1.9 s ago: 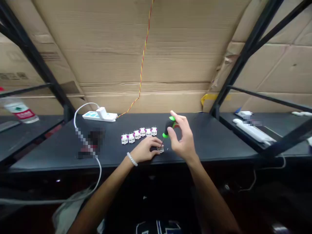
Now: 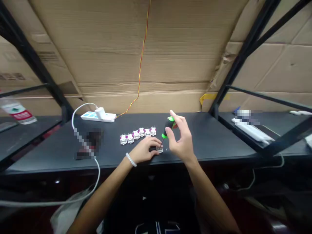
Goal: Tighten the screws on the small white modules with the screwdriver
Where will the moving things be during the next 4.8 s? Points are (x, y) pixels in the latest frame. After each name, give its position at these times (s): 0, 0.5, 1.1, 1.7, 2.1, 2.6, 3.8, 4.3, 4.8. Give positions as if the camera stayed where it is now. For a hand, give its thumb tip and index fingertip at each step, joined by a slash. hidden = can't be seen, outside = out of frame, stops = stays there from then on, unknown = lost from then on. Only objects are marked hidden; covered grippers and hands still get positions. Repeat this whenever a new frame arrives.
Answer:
green and black screwdriver: (167, 130) (167, 130) (168, 130) (167, 129) (167, 129) (167, 129) (168, 130) (175, 127) (190, 123)
left hand: (160, 153)/(162, 150) (160, 153)/(162, 151) (160, 153)/(161, 151) (160, 153)/(162, 150) (160, 153)/(162, 150) (160, 153)/(162, 150) (160, 152)/(159, 152) (160, 150)/(159, 153) (162, 147)/(163, 151)
right hand: (167, 128)/(168, 112) (167, 129)/(167, 112) (168, 128)/(168, 112) (168, 129)/(169, 110) (168, 129)/(169, 110) (167, 128)/(169, 110) (169, 129)/(170, 110) (177, 127)/(181, 108) (192, 122)/(200, 103)

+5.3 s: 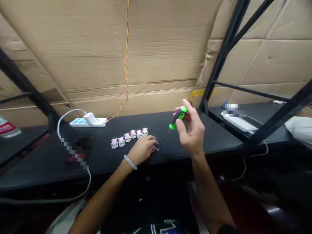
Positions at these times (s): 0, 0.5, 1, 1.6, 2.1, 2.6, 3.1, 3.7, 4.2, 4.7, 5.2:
green and black screwdriver: (175, 122) (177, 121) (178, 121) (178, 120) (180, 119) (168, 124) (155, 130) (154, 131) stops
small white and magenta module: (153, 149) hidden hidden hidden (155, 130) stops
small white and magenta module: (145, 132) (145, 132) (145, 132) (145, 132) (147, 138) (148, 144) (148, 150) stops
left hand: (153, 146)/(157, 147) (155, 151)/(160, 151) (158, 152)/(162, 152) (162, 136)/(165, 138) (153, 133)/(157, 128) (151, 149)/(153, 140) (150, 156)/(153, 145) stops
right hand: (177, 120)/(182, 101) (178, 120)/(182, 101) (179, 120)/(181, 101) (180, 119)/(183, 100) (181, 119)/(185, 100) (169, 123)/(172, 104) (155, 129)/(154, 112) (155, 129)/(153, 112) (155, 129)/(153, 112) (154, 130)/(152, 114) (154, 129)/(150, 118)

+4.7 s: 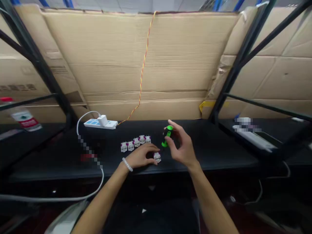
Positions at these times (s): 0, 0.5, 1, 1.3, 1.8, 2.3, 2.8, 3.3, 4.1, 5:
right hand: (167, 137)/(166, 122) (166, 136)/(164, 126) (164, 140)/(162, 129) (166, 137)/(163, 125) (167, 136)/(165, 125) (166, 135)/(167, 122) (168, 134)/(167, 121) (171, 134)/(168, 120) (171, 134)/(168, 119) (166, 136)/(166, 123)

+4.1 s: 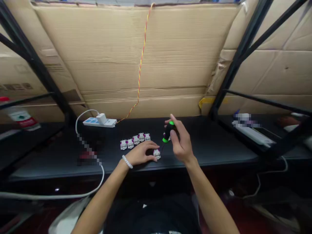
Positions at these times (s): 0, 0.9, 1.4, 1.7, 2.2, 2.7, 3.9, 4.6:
right hand: (171, 131)/(167, 115) (166, 133)/(165, 119) (165, 132)/(166, 120) (169, 132)/(167, 117) (163, 133)/(166, 118) (167, 131)/(167, 120) (165, 134)/(165, 121) (167, 135)/(164, 120)

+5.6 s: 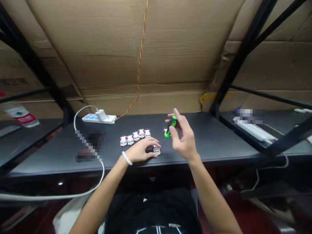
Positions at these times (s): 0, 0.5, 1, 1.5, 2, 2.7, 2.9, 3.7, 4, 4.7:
green and black screwdriver: (170, 130) (173, 130) (174, 128) (174, 129) (174, 128) (174, 128) (173, 128) (175, 128) (174, 127) (164, 132)
small white and magenta module: (156, 150) (155, 151) (155, 151) (154, 152) (154, 152) (154, 152) (154, 153) (152, 154) (151, 152) (154, 152)
left hand: (158, 157)/(161, 149) (159, 152)/(159, 156) (158, 150)/(156, 155) (158, 150)/(156, 154) (158, 149)/(157, 153) (158, 149)/(160, 150) (157, 148)/(158, 150) (160, 148)/(159, 151) (153, 146)/(158, 149) (153, 149)/(159, 149)
right hand: (171, 127)/(173, 108) (174, 127)/(177, 107) (176, 126)/(178, 106) (176, 126)/(178, 107) (176, 126)/(178, 106) (174, 126)/(176, 107) (174, 126)/(176, 107) (176, 126)/(177, 106) (174, 126)/(180, 106) (161, 132)/(166, 116)

